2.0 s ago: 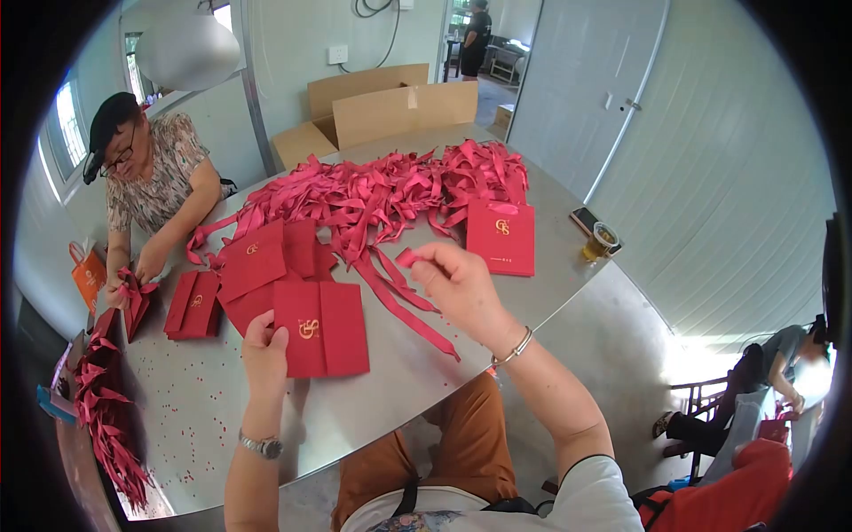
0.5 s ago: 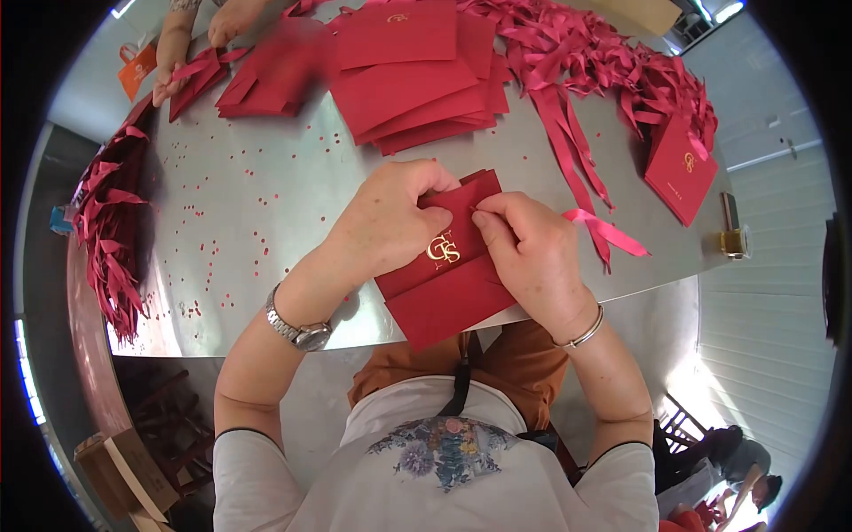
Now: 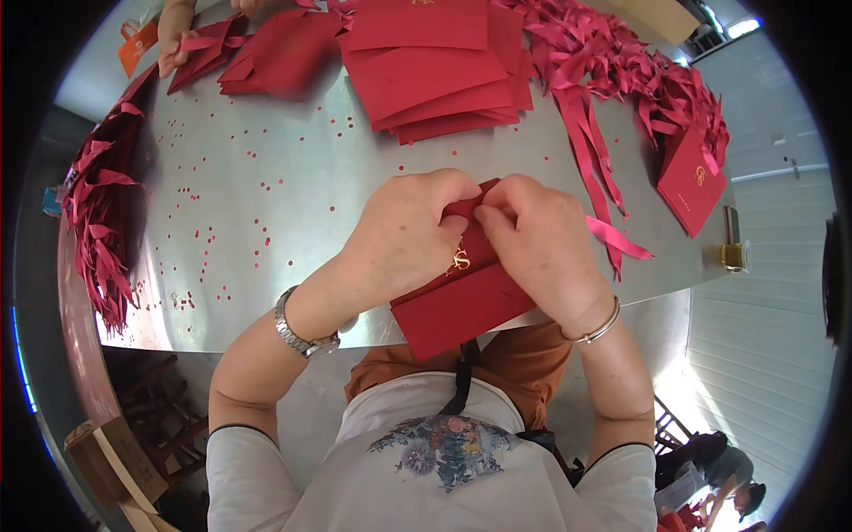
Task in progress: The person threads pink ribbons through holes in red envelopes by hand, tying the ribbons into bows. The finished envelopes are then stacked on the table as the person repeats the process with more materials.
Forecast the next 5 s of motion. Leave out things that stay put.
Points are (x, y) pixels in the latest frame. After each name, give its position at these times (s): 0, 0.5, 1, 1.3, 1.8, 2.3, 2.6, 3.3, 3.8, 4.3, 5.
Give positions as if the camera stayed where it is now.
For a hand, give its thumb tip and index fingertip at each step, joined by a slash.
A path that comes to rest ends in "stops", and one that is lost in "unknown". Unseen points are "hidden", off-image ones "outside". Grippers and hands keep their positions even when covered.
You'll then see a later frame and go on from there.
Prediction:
red paper gift bag with gold logo: (463, 273) (461, 293) (479, 317) (485, 301) (512, 276) (487, 222) (485, 230) (475, 239) (467, 243) (470, 247) (500, 227)
pink satin ribbon: (596, 227) (598, 235) (602, 246) (483, 210) (517, 195) (548, 200) (570, 213) (539, 183) (536, 185) (531, 186) (513, 174)
left hand: (453, 215)/(468, 197) (473, 200)/(485, 199) (480, 237)/(487, 231) (413, 145)/(419, 139) (461, 235)/(445, 224) (430, 172)/(430, 172) (431, 179)/(431, 179) (438, 212)/(443, 202) (437, 216)/(445, 205) (438, 217)/(444, 200) (429, 194)/(428, 191)
right hand: (486, 208)/(497, 203) (485, 236)/(509, 212) (495, 268)/(517, 235) (517, 248)/(532, 225) (546, 218)/(559, 203) (625, 264)/(631, 221) (677, 310)/(681, 280) (495, 225)/(496, 216) (465, 217)/(468, 211) (468, 216)/(469, 212) (463, 210)/(470, 202)

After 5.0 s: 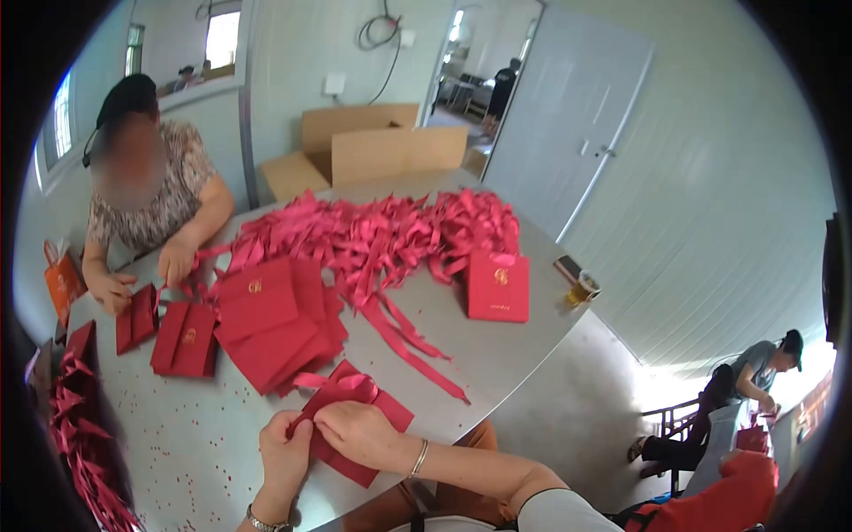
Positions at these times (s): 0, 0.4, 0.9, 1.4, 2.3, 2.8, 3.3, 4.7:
pink satin ribbon: (353, 384) (362, 415) stops
left hand: (305, 422)/(305, 420) (290, 412)/(291, 404) (289, 403)/(290, 396) stops
right hand: (324, 424)/(326, 419) (436, 491)/(425, 486) (490, 464)/(485, 454) (493, 441)/(492, 440) (492, 432)/(492, 431) stops

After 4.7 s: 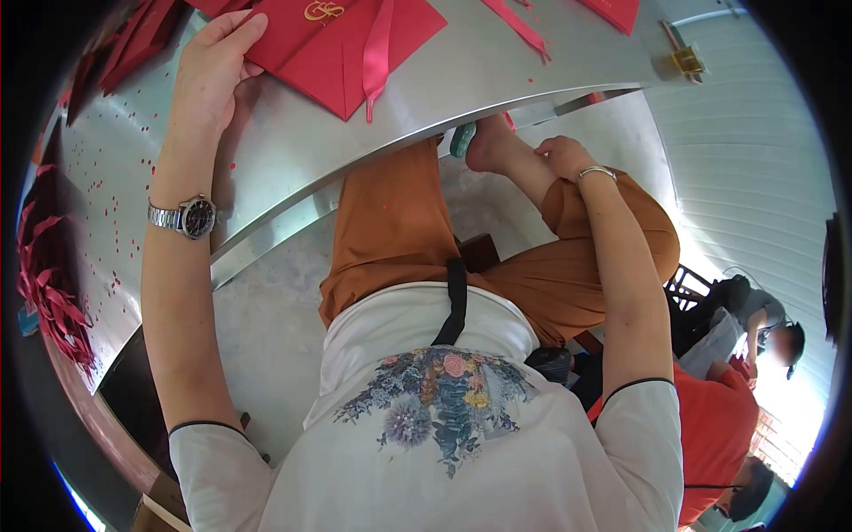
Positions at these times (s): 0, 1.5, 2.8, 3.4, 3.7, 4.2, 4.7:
red paper gift bag with gold logo: (343, 37) (311, 45) (308, 38) stops
left hand: (256, 20)/(260, 17) (231, 35)/(234, 31) stops
right hand: (546, 156)/(537, 152) (638, 165)/(636, 173) (658, 177)/(654, 190) (656, 179)/(652, 192) (651, 180)/(649, 192) (639, 181)/(639, 188) (598, 173)/(608, 142)

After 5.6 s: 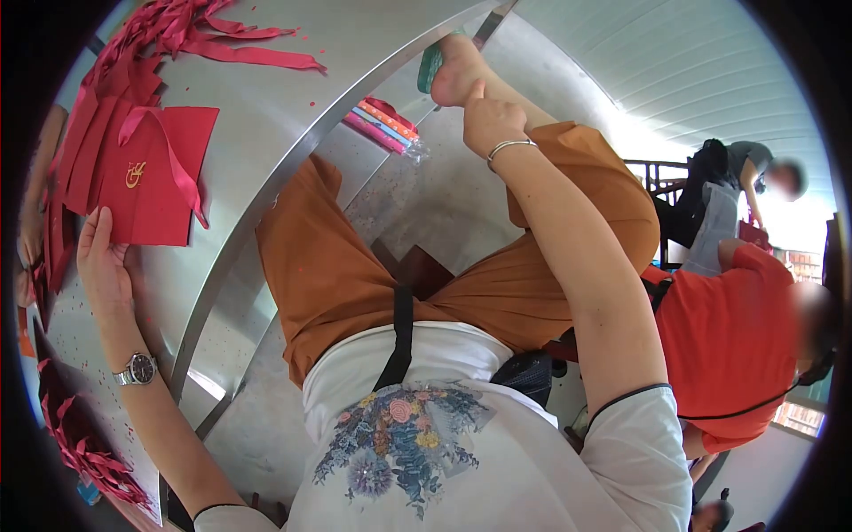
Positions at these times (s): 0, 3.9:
right hand: (479, 121)/(483, 83) (394, 247)/(400, 245)

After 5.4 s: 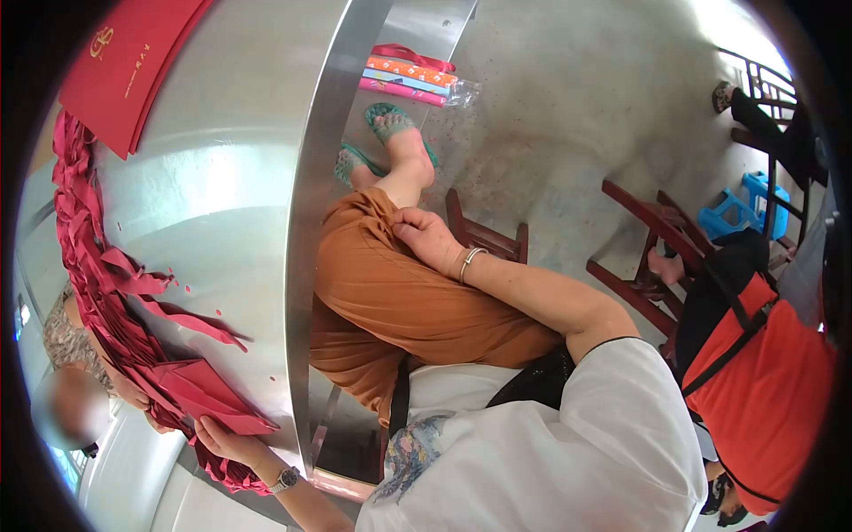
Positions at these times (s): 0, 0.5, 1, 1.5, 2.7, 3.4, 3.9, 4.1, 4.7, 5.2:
red paper gift bag with gold logo: (213, 396) (212, 397) (213, 400) (214, 404) (216, 409) (223, 424) (213, 406) (207, 398) (211, 375) (214, 376)
right hand: (395, 228)/(389, 228) (398, 216)/(397, 211) (410, 200)/(402, 200) (384, 161)/(384, 161) (407, 153)/(412, 156) (404, 155)/(406, 155) (429, 175)/(415, 195) (431, 176)/(439, 179) (407, 164)/(406, 151) (346, 253)/(344, 248)

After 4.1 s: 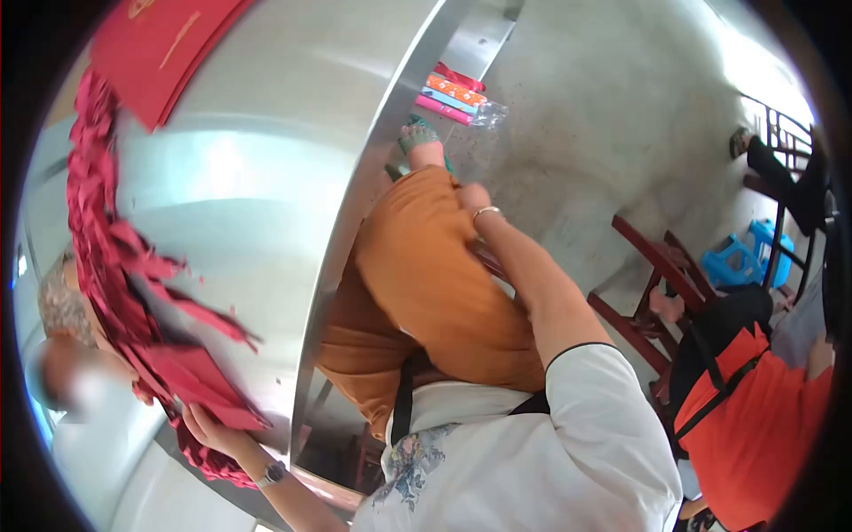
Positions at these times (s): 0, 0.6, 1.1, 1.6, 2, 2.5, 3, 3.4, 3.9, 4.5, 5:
red paper gift bag with gold logo: (200, 387) (208, 365) (210, 366) (209, 368) (210, 367) (209, 369) (205, 370) (206, 376) (207, 378) (214, 381) (219, 387)
right hand: (449, 194)/(455, 197) (436, 184)/(435, 170) (358, 261)/(355, 255) (352, 269)/(346, 270) (349, 274)/(356, 273) (353, 282)/(346, 280) (332, 234)/(331, 232) (319, 214)/(320, 220) (365, 236)/(365, 256) (381, 213)/(393, 223) (383, 213)/(395, 220)

